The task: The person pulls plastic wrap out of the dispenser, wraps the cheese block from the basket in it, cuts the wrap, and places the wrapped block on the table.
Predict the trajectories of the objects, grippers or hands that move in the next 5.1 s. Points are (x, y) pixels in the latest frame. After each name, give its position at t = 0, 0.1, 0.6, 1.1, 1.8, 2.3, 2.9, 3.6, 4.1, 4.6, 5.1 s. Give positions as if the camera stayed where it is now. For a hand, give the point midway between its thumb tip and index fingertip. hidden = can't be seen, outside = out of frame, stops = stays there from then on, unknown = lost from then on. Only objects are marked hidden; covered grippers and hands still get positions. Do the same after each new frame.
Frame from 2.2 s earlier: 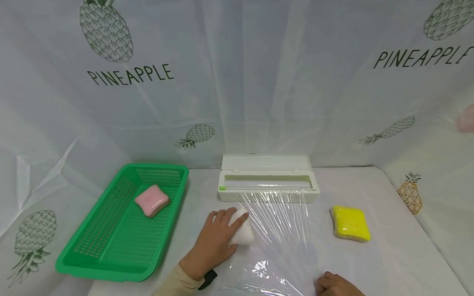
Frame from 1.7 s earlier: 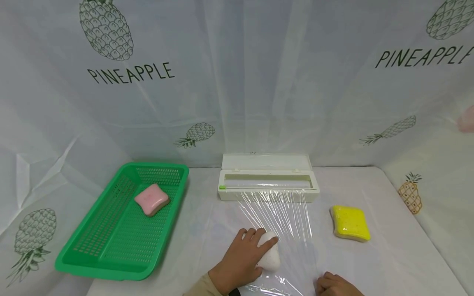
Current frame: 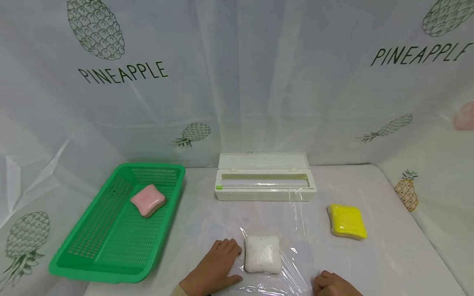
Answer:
white cheese block: (263, 254) (263, 254) (263, 254) (263, 254) (263, 254) (261, 247) (263, 242) (261, 224) (260, 224) (259, 219) (259, 215)
clear plastic wrap sheet: (268, 245) (267, 245) (268, 244) (266, 240) (266, 237) (264, 233) (264, 228) (263, 218) (262, 216) (260, 214) (259, 212)
left hand: (243, 274) (233, 288) (227, 284) (227, 265) (250, 262) (259, 261) (259, 251) (258, 228) (257, 226) (257, 219) (256, 217)
right hand: outside outside outside (317, 266) (289, 266) (269, 259) (272, 243) (267, 237) (267, 226) (267, 220) (268, 216)

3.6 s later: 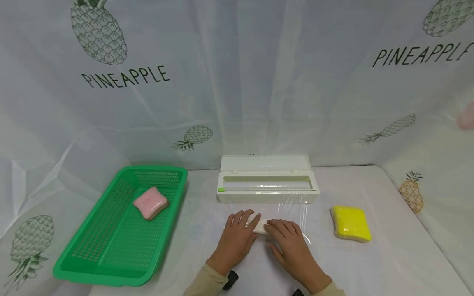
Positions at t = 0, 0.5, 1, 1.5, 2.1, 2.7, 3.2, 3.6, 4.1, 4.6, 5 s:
white cheese block: (263, 227) (262, 226) (262, 221) (261, 217) stops
clear plastic wrap sheet: (266, 220) (265, 218) (263, 216) stops
left hand: (260, 230) (259, 229) (259, 222) (258, 219) (243, 202) (227, 191) stops
right hand: (269, 240) (270, 229) (270, 222) (270, 218) (270, 217) (270, 217) (269, 218) (256, 219) (228, 200) (222, 191) (225, 191)

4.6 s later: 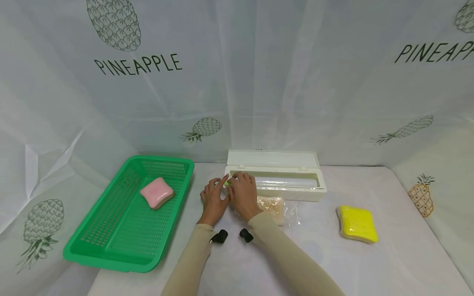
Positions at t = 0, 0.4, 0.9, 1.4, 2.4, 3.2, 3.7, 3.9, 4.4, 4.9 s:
small green cutter slider: (227, 184) (232, 185) (236, 184) (262, 186) (282, 186) (322, 188) stops
left hand: (230, 186) (231, 186) (232, 186) (231, 186) (231, 186) (231, 186) (236, 191) (239, 199) (233, 206) (232, 210)
right hand: (229, 185) (232, 185) (236, 185) (262, 187) (286, 188) (329, 191) (306, 195) (304, 193) (307, 204) (307, 214)

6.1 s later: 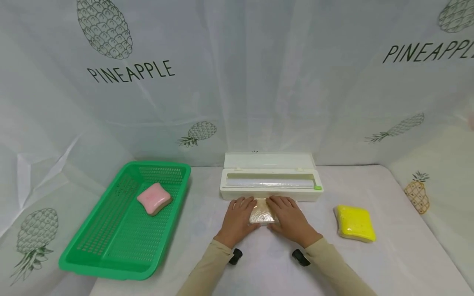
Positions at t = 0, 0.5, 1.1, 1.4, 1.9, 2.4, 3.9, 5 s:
white cheese block: (263, 211) (260, 225) (262, 230) (263, 228) (262, 228) (262, 229) (262, 228) (264, 237)
clear plastic wrap sheet: (263, 211) (260, 226) (262, 230) (263, 229) (263, 229) (262, 229) (261, 225) (264, 232)
left hand: (260, 216) (258, 228) (256, 223) (259, 234) (269, 251) (266, 248) (267, 246) (261, 259)
right hand: (270, 216) (268, 233) (265, 257) (278, 249) (282, 245) (278, 252) (273, 245) (267, 253)

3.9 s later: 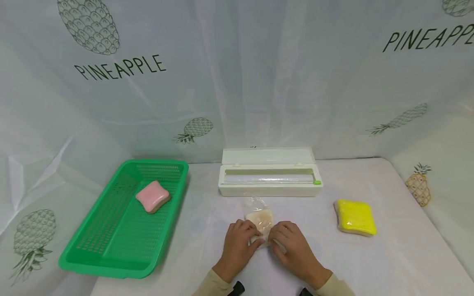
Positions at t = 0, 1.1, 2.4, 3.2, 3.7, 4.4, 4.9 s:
white cheese block: (261, 225) (263, 234) (264, 241) (264, 241) (264, 245) stops
clear plastic wrap sheet: (260, 222) (263, 230) (264, 235) (263, 238) (264, 245) stops
left hand: (265, 243) (260, 256) (253, 216) (257, 214) (260, 237) (263, 245) (265, 247)
right hand: (272, 243) (266, 251) (274, 214) (272, 220) (274, 237) (269, 246) (270, 247)

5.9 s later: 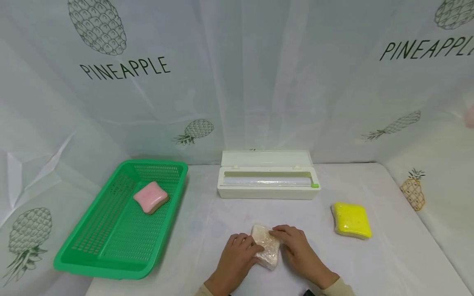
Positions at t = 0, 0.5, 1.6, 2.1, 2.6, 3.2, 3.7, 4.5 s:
white cheese block: (265, 246) (271, 248) (268, 241) (275, 242) (317, 252) (359, 261) (365, 262) (357, 265)
clear plastic wrap sheet: (265, 246) (271, 248) (268, 241) (275, 242) (317, 252) (359, 260) (365, 262) (357, 265)
left hand: (264, 262) (261, 249) (259, 244) (268, 246) (309, 257) (348, 267) (353, 266) (257, 199)
right hand: (278, 242) (285, 237) (281, 245) (289, 246) (331, 259) (374, 270) (383, 272) (339, 234)

